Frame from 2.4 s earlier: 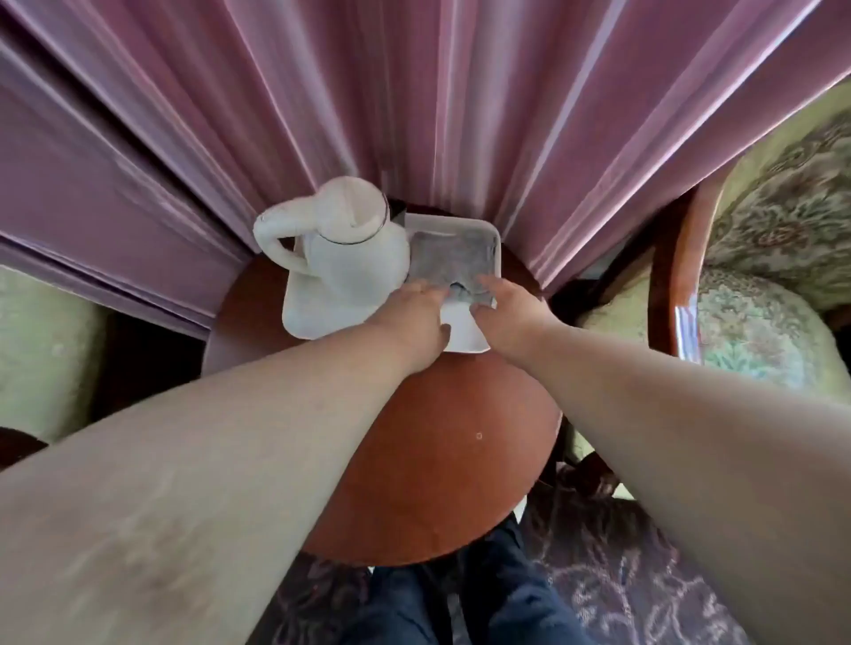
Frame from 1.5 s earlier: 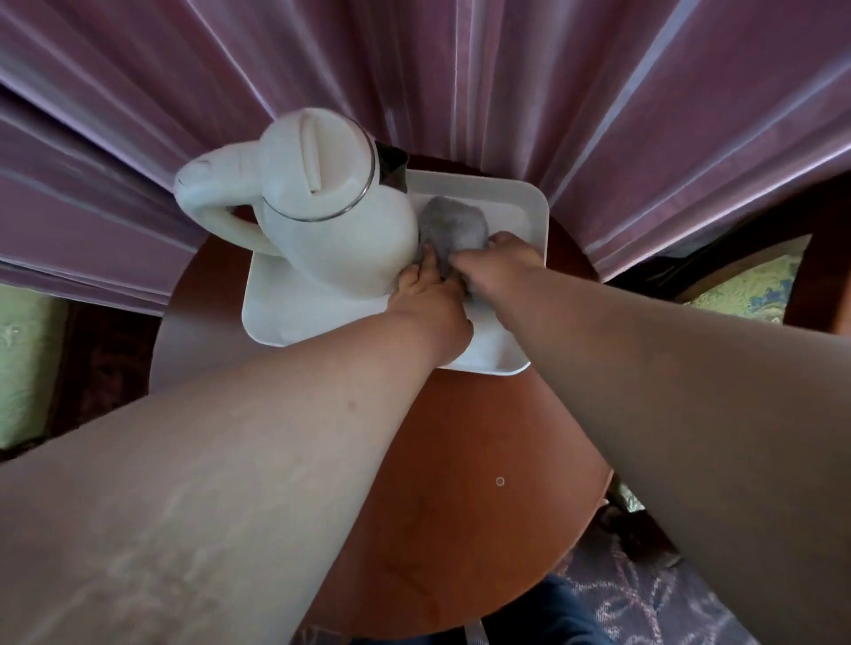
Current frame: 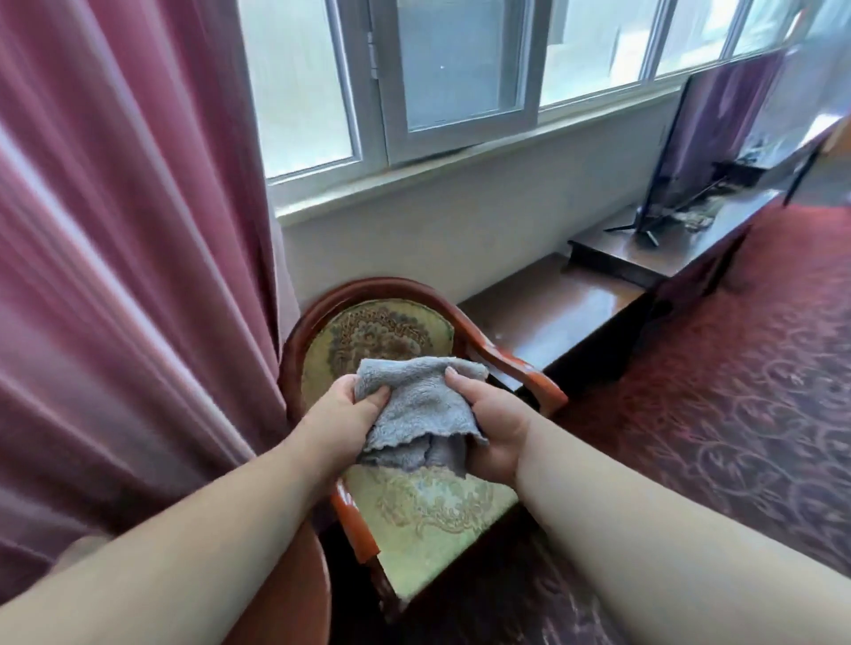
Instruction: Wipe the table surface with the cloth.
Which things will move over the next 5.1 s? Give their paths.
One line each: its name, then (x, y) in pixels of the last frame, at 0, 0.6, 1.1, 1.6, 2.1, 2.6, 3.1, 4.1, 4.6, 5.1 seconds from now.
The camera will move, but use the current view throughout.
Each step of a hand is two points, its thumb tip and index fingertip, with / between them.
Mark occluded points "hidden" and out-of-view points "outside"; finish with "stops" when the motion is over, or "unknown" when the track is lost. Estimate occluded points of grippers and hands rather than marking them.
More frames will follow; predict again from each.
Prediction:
grey cloth: (418, 410) (615, 378) (604, 315) (571, 301) (524, 305) (510, 325) (509, 336) (536, 353) (469, 337) (476, 327)
left hand: (390, 385)/(390, 385) (586, 358)/(578, 363) (579, 302)/(569, 305) (538, 313)/(525, 322) (493, 359)/(474, 357) stops
right hand: (441, 374)/(405, 404) (631, 356)/(599, 380) (616, 304)/(593, 319) (576, 291)/(568, 302) (532, 319)/(520, 310) (499, 327)/(495, 319) (513, 350)/(497, 351) (549, 369)/(530, 370) (465, 344)/(452, 339) (472, 334)/(458, 329)

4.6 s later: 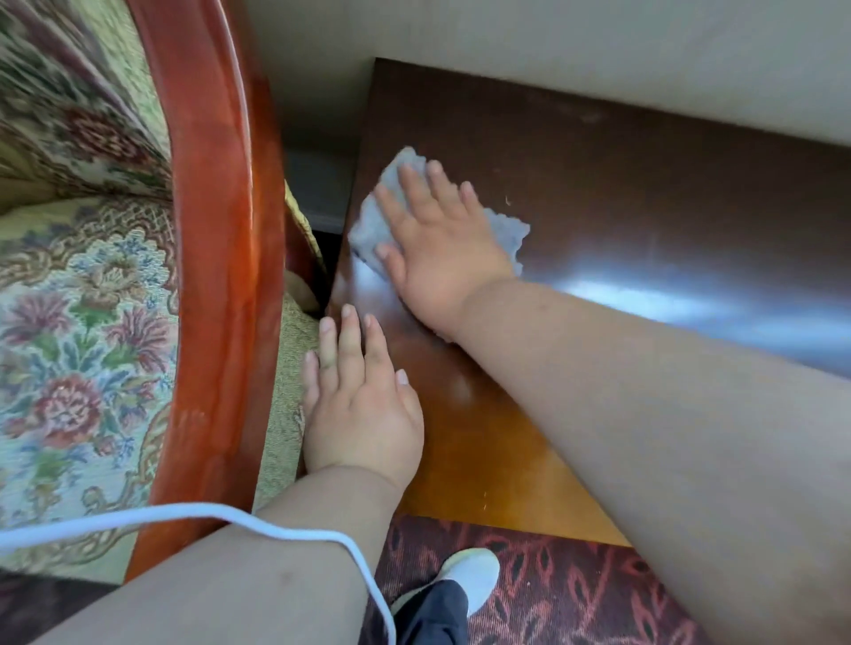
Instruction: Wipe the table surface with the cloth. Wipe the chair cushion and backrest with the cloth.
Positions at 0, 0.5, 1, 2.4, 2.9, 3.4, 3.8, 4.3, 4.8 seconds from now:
grey cloth: (432, 233) (490, 219) (461, 304) (458, 421) (462, 369) (459, 522) outside outside outside
right hand: (386, 244)/(385, 190) (444, 233)/(441, 177) (411, 319)/(413, 258) (382, 412)/(435, 351) (388, 360)/(442, 303) (463, 484)/(474, 455) outside outside outside

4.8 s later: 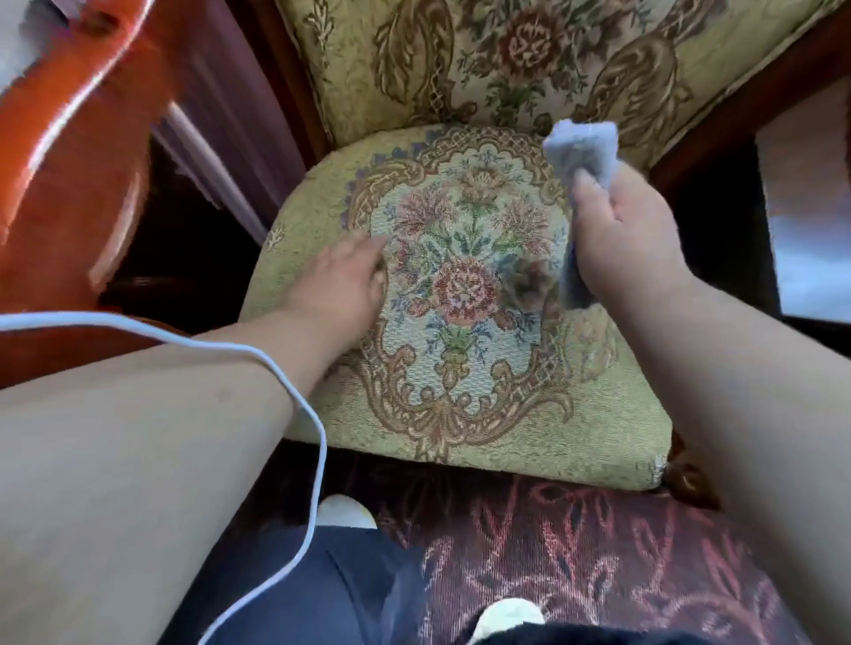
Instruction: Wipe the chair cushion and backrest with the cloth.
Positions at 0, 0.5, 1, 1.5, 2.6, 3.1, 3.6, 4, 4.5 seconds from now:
grey cloth: (581, 180) (457, 290) (455, 155) (428, 361) (482, 359) (495, 168) (469, 340) (472, 149) (460, 231)
left hand: (378, 275)/(379, 231) (377, 254)/(375, 210) (367, 262)/(360, 214) (364, 259)/(358, 213) (369, 258)/(366, 213) (369, 259)/(368, 214) (367, 256)/(366, 213) (368, 257)/(367, 213) (381, 252)/(374, 208)
right hand: (576, 170)/(555, 171) (435, 324)/(421, 283) (446, 158)/(466, 140) (408, 392)/(399, 353) (460, 388)/(458, 338) (501, 174)/(515, 167) (444, 369)/(449, 313) (462, 159)/(486, 134) (434, 256)/(441, 204)

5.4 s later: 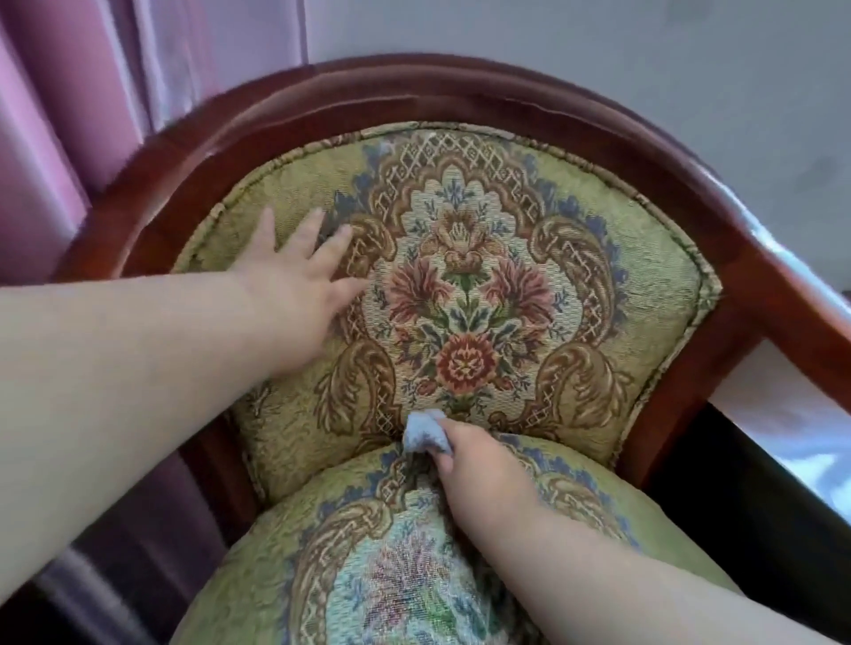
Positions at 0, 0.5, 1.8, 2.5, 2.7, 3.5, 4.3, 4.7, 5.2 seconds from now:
grey cloth: (427, 432) (493, 128) (352, 148) (481, 146) (366, 163) (441, 184) (508, 198) (439, 347) (467, 314)
left hand: (334, 329)/(371, 262) (316, 274)/(337, 166) (315, 212)/(281, 103) (328, 230)/(304, 108) (326, 246)/(295, 124) (326, 258)/(321, 142) (326, 261)/(323, 146) (310, 261)/(318, 153) (518, 309)/(503, 325)
right hand: (437, 446)/(425, 424) (499, 130)/(482, 137) (325, 223)/(293, 146) (453, 183)/(450, 108) (352, 225)/(326, 143) (439, 236)/(417, 171) (525, 255)/(488, 182) (464, 387)/(439, 336) (489, 319)/(441, 308)

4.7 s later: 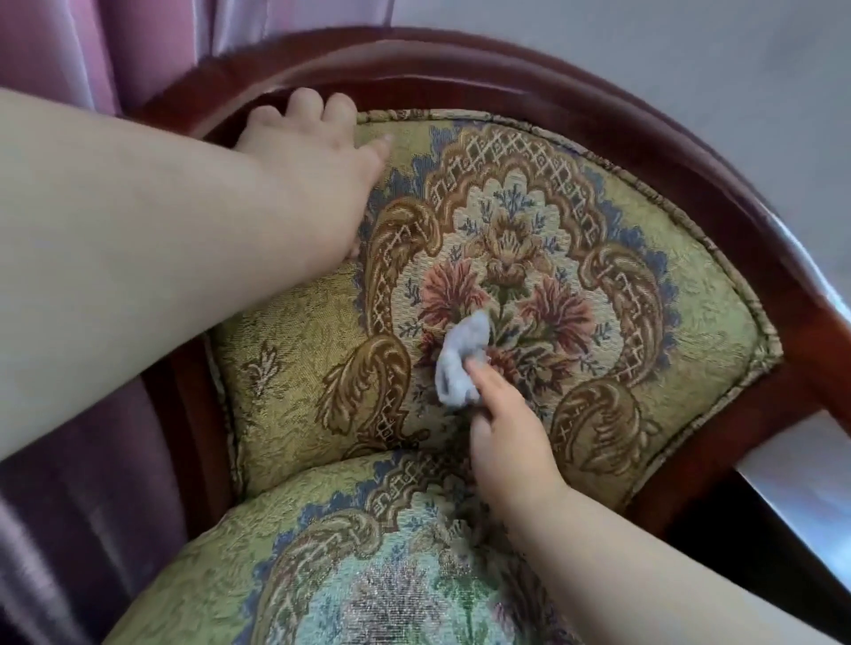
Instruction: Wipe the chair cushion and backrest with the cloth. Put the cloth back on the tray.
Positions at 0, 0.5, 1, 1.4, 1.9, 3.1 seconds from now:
grey cloth: (461, 359) (524, 328) (824, 144) hidden hidden outside
left hand: (347, 238)/(382, 123) (593, 333)/(558, 348) outside/(676, 109) unknown
right hand: (481, 407)/(464, 347) (550, 339)/(493, 316) outside/(787, 132) unknown

